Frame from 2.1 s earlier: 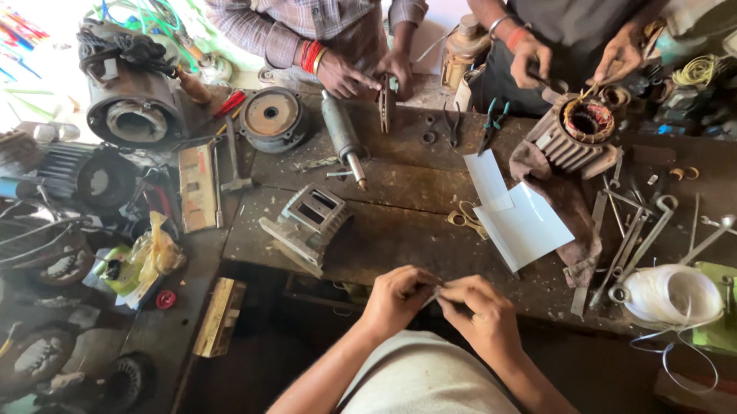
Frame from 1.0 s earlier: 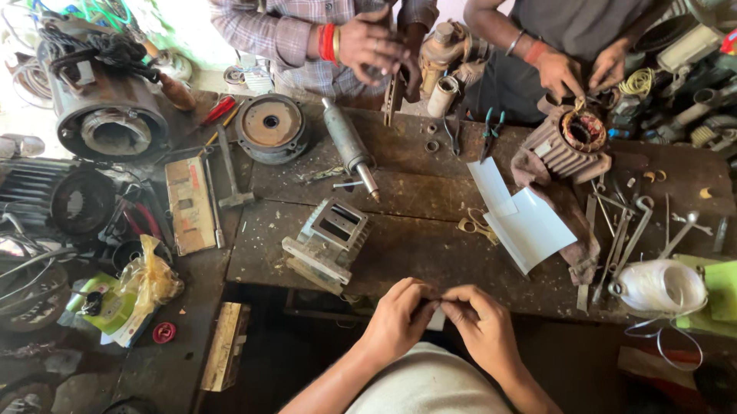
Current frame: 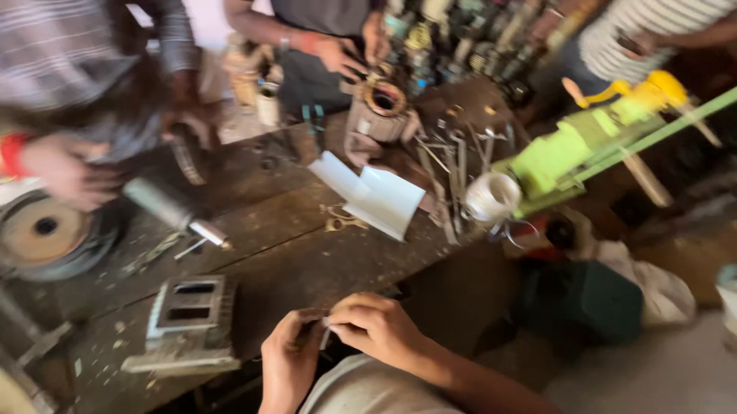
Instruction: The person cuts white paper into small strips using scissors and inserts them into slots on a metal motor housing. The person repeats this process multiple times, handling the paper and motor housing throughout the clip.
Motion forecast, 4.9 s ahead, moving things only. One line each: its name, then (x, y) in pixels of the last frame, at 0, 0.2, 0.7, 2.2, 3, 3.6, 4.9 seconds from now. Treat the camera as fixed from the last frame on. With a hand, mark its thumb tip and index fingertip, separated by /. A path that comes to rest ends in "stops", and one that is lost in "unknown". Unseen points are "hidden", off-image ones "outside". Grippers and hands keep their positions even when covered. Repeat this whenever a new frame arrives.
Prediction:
brass-handled scissors: (349, 220) (349, 220) (349, 220) (351, 259) (342, 250) (353, 248) (343, 279)
small folded white paper strip: (325, 331) (327, 340) (336, 323) (313, 266) (314, 267) (305, 268) (317, 272)
left hand: (323, 325)/(321, 315) (322, 328)/(322, 320) (325, 324)/(325, 319) (331, 294)/(327, 271) (329, 292)/(328, 269) (329, 275)/(335, 260) (332, 302)/(332, 285)
right hand: (336, 328)/(333, 320) (335, 332)/(336, 325) (337, 313)/(336, 309) (339, 258)/(345, 254) (334, 256)/(331, 248) (342, 251)/(343, 244) (344, 272)/(346, 266)

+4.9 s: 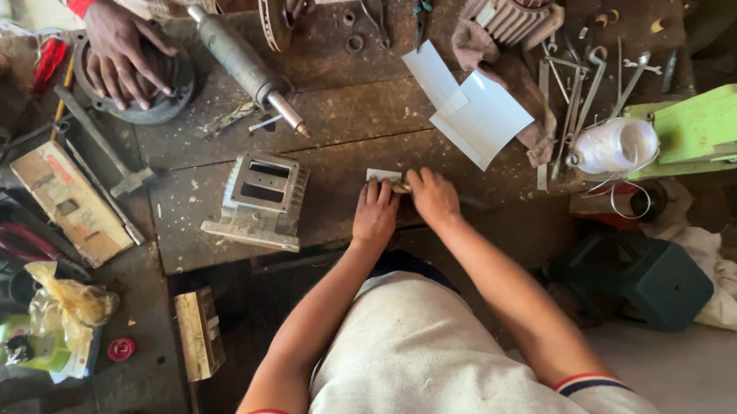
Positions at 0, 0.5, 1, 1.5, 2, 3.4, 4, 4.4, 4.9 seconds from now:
brass-handled scissors: (411, 190) (411, 185) (420, 155) (422, 169) stops
grey metal motor housing: (259, 201) (259, 201) (259, 201) (259, 201) (276, 207) (277, 190) (276, 186) stops
small folded white paper strip: (383, 175) (383, 172) (380, 182) (376, 195) (332, 203) hidden (300, 189) (302, 192) (298, 186)
left hand: (392, 209)/(395, 192) (393, 204)/(396, 184) (372, 180)/(384, 164) (359, 192)/(357, 182) (261, 193)/(253, 179) (265, 135)/(250, 144) (262, 127)/(248, 144) (261, 129)/(248, 143) (249, 142)/(236, 149)
right hand: (412, 182)/(414, 176) (414, 183)/(412, 174) (420, 161)/(427, 146) (373, 204)/(372, 180) (322, 207)/(321, 194) (289, 190)/(291, 178) (295, 195)/(298, 182) (294, 195)/(296, 181) (295, 189)/(294, 178)

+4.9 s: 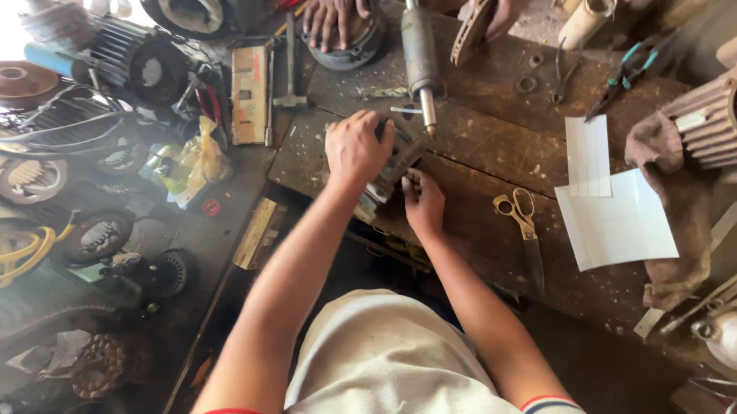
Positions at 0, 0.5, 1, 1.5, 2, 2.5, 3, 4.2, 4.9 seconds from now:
grey metal motor housing: (386, 164) (381, 168) (390, 171) (389, 171) (388, 169) (389, 171) (392, 173) (374, 159) (358, 157)
long lined white paper sheet: (587, 156) (587, 156) (587, 156) (587, 156) (587, 156) (587, 156) (587, 156) (599, 150) (572, 178)
left hand: (388, 122)/(378, 122) (365, 151)/(353, 131) (366, 157)/(368, 152) (365, 154)/(367, 151) (364, 151)/(367, 145) (364, 154)/(367, 146) (361, 169)/(371, 152) (397, 192)/(398, 155) (358, 180)/(368, 146)
right hand: (406, 182)/(412, 173) (418, 186)/(411, 175) (413, 187)/(411, 178) (406, 192)/(405, 185) (408, 191)/(414, 178) (407, 195)/(410, 186) (413, 194)/(418, 181) (570, 188)/(603, 171) (594, 206)/(604, 198)

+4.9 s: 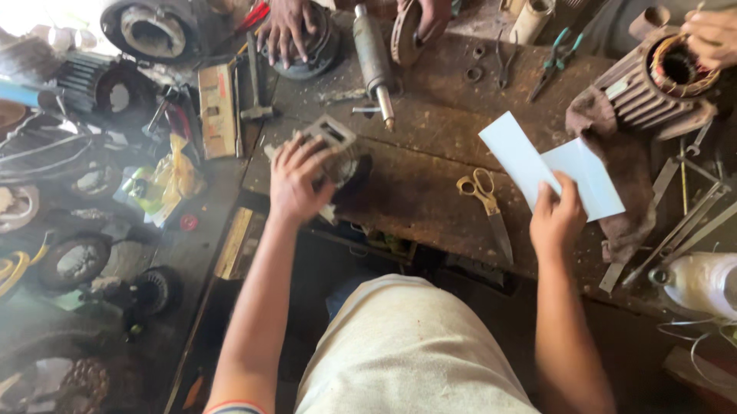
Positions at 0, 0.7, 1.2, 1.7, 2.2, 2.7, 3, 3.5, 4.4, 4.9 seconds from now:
brass-handled scissors: (489, 204) (489, 204) (508, 179) (471, 236) (460, 247) (461, 239) (466, 238) (473, 228) (463, 242) (465, 230)
long lined white paper sheet: (522, 160) (408, 196) (391, 163) (424, 144) (462, 134) (470, 145) (482, 157) (488, 162) (471, 127) (487, 144)
left hand: (329, 182)/(334, 148) (407, 198)/(412, 201) (375, 172)/(384, 174) (406, 154)/(412, 153) (442, 155)/(441, 150) (447, 168)/(449, 161) (456, 176)/(456, 169) (463, 183)/(462, 176) (448, 155)/(447, 115) (458, 164)/(454, 114)
right hand: (544, 183)/(551, 175) (466, 194)/(456, 186) (504, 184)/(514, 176) (466, 246)/(464, 256) (440, 282)/(443, 272) (433, 277)/(446, 277) (441, 272)/(447, 275) (442, 267)/(453, 271) (447, 276)/(451, 270) (443, 277)/(451, 271)

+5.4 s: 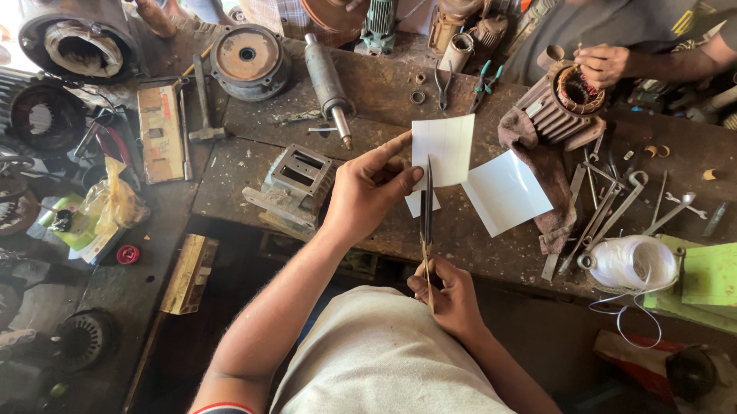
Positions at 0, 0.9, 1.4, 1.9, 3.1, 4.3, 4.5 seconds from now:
brass-handled scissors: (427, 238) (427, 237) (425, 232) (436, 233) (425, 241) (434, 239) (445, 231)
long lined white paper sheet: (442, 152) (445, 174) (448, 186) (397, 180) (436, 150) (436, 176) (404, 183)
narrow white paper strip: hidden hidden hidden (393, 151) (357, 143) stops
left hand: (420, 175)/(410, 133) (423, 169)/(419, 174) (425, 175)/(422, 180) (400, 169)/(393, 155) (416, 168)/(410, 130) (423, 180)/(415, 184) (398, 173)/(392, 163)
right hand: (408, 280)/(419, 285) (410, 275)/(416, 282) (409, 273)/(412, 280) (421, 267)/(422, 277) (408, 283)/(419, 289) (417, 272)/(419, 281) (427, 269)/(428, 280)

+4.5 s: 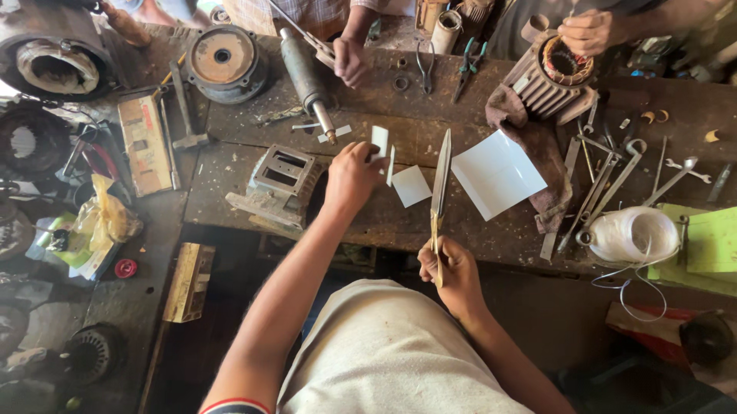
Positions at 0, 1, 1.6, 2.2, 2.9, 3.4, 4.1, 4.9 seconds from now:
brass-handled scissors: (436, 213) (415, 224) (423, 223) (413, 213) (458, 237) (463, 224) (414, 229) (412, 225)
long lined white paper sheet: (390, 167) (414, 132) (426, 159) (397, 154) (383, 172) hidden hidden hidden
square lined white paper piece: (411, 185) (411, 185) (411, 185) (411, 185) (421, 191) (420, 165) (360, 149) (383, 151)
narrow white paper strip: (379, 141) (390, 218) stops
left hand: (383, 157)/(376, 147) (403, 155)/(392, 114) (414, 180)/(408, 143) (397, 177)/(389, 149) (418, 215)/(414, 173) (408, 163)/(409, 152) (398, 158)/(379, 113) (401, 159)/(377, 108)
right hand: (421, 253)/(424, 264) (399, 269)/(406, 270) (405, 261)/(412, 265) (403, 240)/(403, 248) (445, 262)/(445, 270) (449, 254)/(447, 263) (401, 270)/(402, 267) (394, 273)/(406, 277)

